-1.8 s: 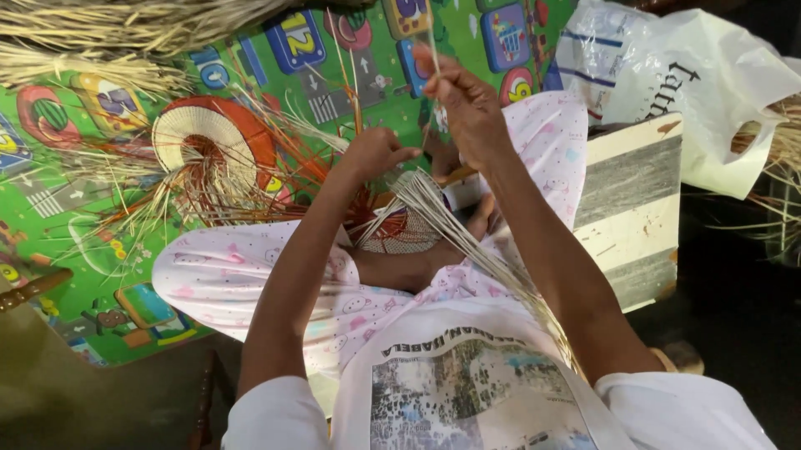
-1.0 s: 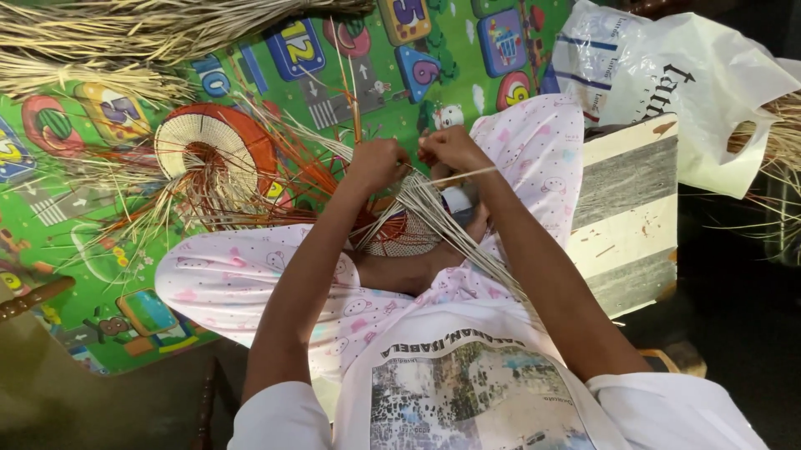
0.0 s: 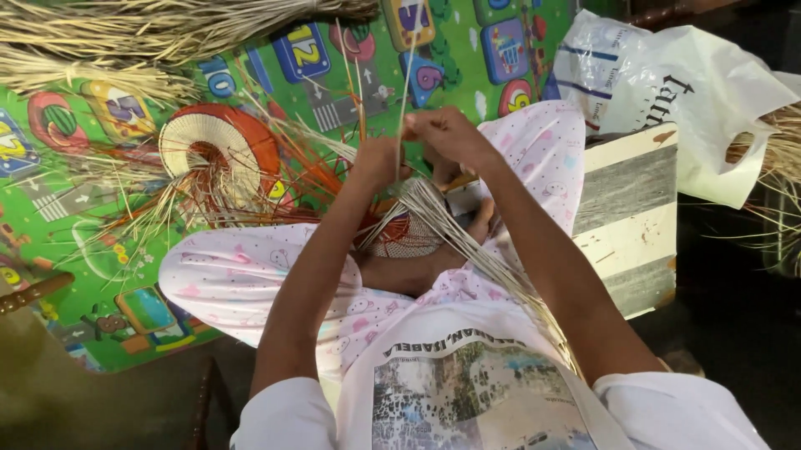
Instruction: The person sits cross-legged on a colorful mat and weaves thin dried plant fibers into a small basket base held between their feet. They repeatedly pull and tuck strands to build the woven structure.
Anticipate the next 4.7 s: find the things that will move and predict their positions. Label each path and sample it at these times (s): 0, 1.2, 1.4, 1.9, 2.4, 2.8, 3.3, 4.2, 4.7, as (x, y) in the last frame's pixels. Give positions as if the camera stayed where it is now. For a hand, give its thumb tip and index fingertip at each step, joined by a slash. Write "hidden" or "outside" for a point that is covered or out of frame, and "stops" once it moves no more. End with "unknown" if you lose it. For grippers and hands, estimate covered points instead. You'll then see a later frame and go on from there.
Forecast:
small partly woven basket with loose pale and orange strands: (403, 222) (389, 241) (383, 247) (400, 235) (391, 238) (388, 243) (399, 234) (405, 231) (408, 233)
left hand: (408, 168)/(397, 166) (371, 229)/(368, 242) (362, 234)/(356, 239) (262, 278)/(264, 271) (303, 366)/(302, 359) (364, 238)/(360, 249) (388, 207)/(394, 207) (389, 207)/(395, 199) (394, 200)/(395, 204)
right hand: (404, 135)/(405, 148) (392, 221)/(396, 223) (387, 252)/(378, 240) (393, 252)/(382, 239) (390, 228)/(364, 215) (407, 221)/(390, 202) (389, 201)/(412, 199) (386, 176)/(394, 169) (373, 179)/(379, 171)

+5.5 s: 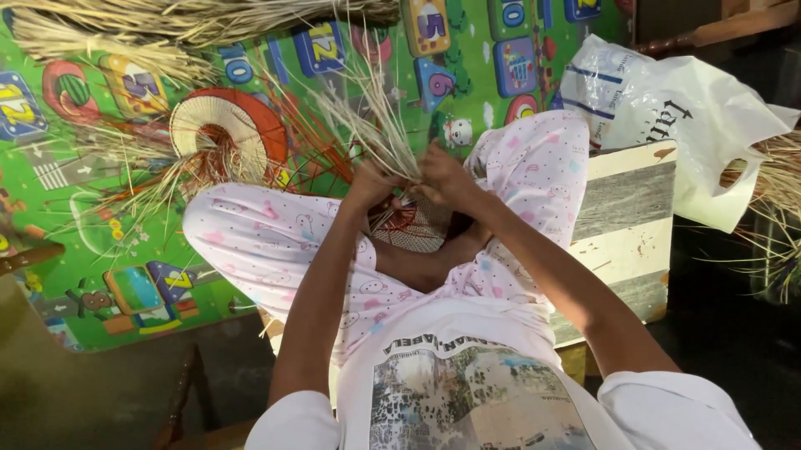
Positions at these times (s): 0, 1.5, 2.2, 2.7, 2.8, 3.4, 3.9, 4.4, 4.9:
left hand: (405, 181)/(405, 181) (410, 174)/(405, 168) (414, 174)/(407, 169) (411, 170)/(404, 167) (411, 170)/(405, 167) (411, 160)/(407, 166) (413, 176)/(405, 171) (416, 174)/(409, 171) (408, 174)/(401, 178)
right hand: (411, 186)/(410, 174) (418, 174)/(420, 169) (404, 154)/(406, 151) (411, 160)/(411, 159) (410, 158)/(410, 155) (406, 165)/(415, 160) (415, 150)/(416, 149) (418, 167)/(425, 162) (422, 159)/(423, 153)

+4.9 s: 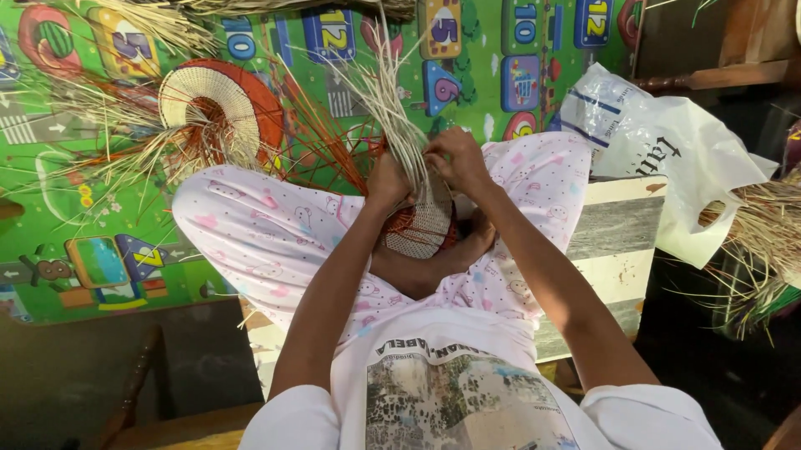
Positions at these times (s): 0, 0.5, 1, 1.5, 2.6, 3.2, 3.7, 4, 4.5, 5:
left hand: (414, 177)/(405, 180) (412, 175)/(409, 184) (413, 171)/(404, 169) (371, 120)/(368, 124) (441, 161)/(437, 164) (420, 155)/(422, 156) (421, 170)/(426, 170) (428, 158)/(410, 158) (424, 159)/(417, 152) (443, 144)/(404, 151)
right hand: (429, 163)/(431, 158) (425, 158)/(427, 154) (430, 151)/(428, 146) (423, 185)/(436, 179) (537, 327)/(504, 324) (465, 140)/(466, 142) (430, 152)/(428, 158) (437, 166)/(437, 168) (454, 124)/(442, 142) (475, 81)/(468, 89)

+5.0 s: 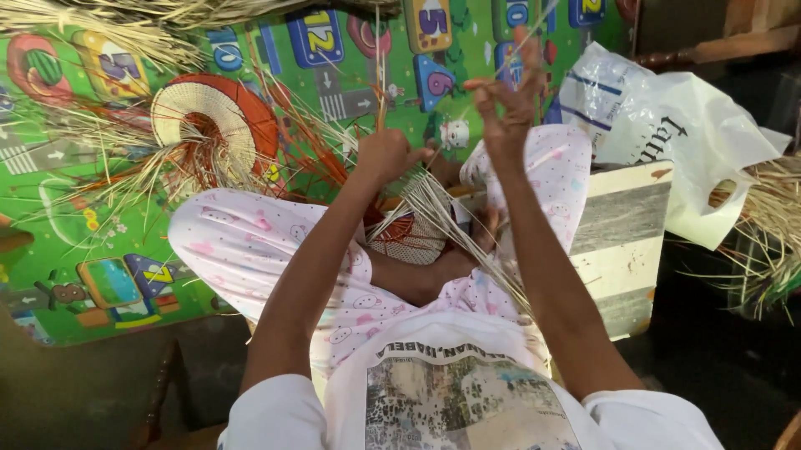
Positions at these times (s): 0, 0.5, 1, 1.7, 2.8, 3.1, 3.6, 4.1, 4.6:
small partly woven basket with loose pale and orange strands: (407, 228) (408, 224) (410, 227) (411, 231) (408, 236) (405, 241) (409, 233) (416, 240) (420, 236)
left hand: (435, 147)/(395, 158) (407, 154)/(405, 149) (403, 155)/(402, 156) (391, 209)/(383, 220) (386, 200)/(385, 201) (389, 226)/(385, 226) (397, 209)/(390, 221) (395, 218)/(393, 225) (401, 213)/(399, 211)
right hand: (460, 88)/(453, 97) (421, 148)/(421, 148) (423, 151)/(423, 160) (419, 170)/(418, 168) (397, 200)/(397, 202) (393, 197)/(394, 200) (398, 189)/(398, 187) (413, 173)/(411, 170) (435, 178)/(437, 172)

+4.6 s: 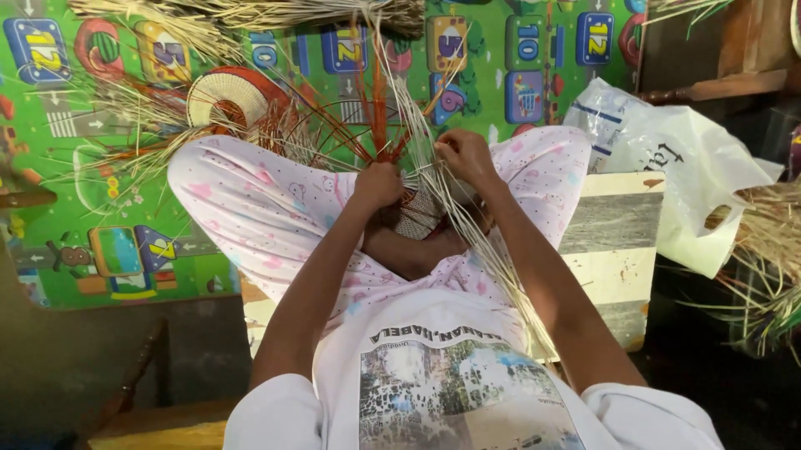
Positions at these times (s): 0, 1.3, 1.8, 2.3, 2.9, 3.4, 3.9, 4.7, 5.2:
small partly woven basket with loose pale and orange strands: (413, 207) (400, 202) (395, 203) (413, 194) (402, 197) stops
left hand: (397, 180)/(395, 182) (368, 185)/(369, 192) (316, 169)/(312, 174) (243, 115)/(246, 139) (306, 231)/(295, 245) (398, 153)/(390, 157) (405, 156)/(401, 157) (403, 169)/(402, 169) (400, 153)/(399, 161)
right hand: (432, 152)/(435, 148) (422, 148)/(416, 133) (372, 201)/(363, 189) (376, 199)/(364, 195) (429, 138)/(428, 138) (408, 164)/(400, 155) (406, 168)/(417, 150) (403, 172)/(420, 167) (412, 158)/(413, 155)

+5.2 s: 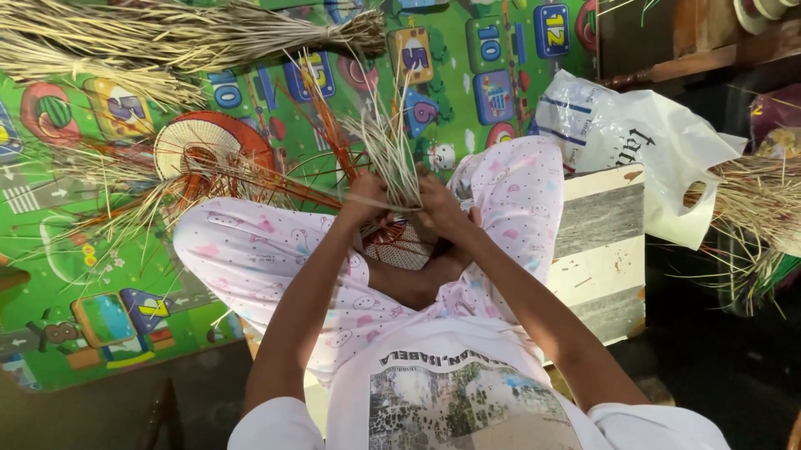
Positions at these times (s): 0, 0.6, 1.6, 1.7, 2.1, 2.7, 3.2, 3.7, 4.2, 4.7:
left hand: (394, 193)/(394, 202) (396, 192)/(401, 195) (407, 196)/(397, 196) (403, 192)/(397, 193) (406, 190)/(405, 182) (412, 185)/(405, 180) (412, 186)/(408, 182) (417, 186)/(411, 182) (415, 185)/(406, 188) (415, 186)/(407, 179)
right hand: (407, 199)/(408, 196) (403, 200)/(408, 191) (405, 190)/(416, 184) (411, 198)/(415, 189) (410, 183)/(413, 175) (408, 182)/(412, 173) (414, 180)/(419, 174) (410, 169)/(415, 163) (417, 167)/(420, 164) (423, 172)/(424, 172)

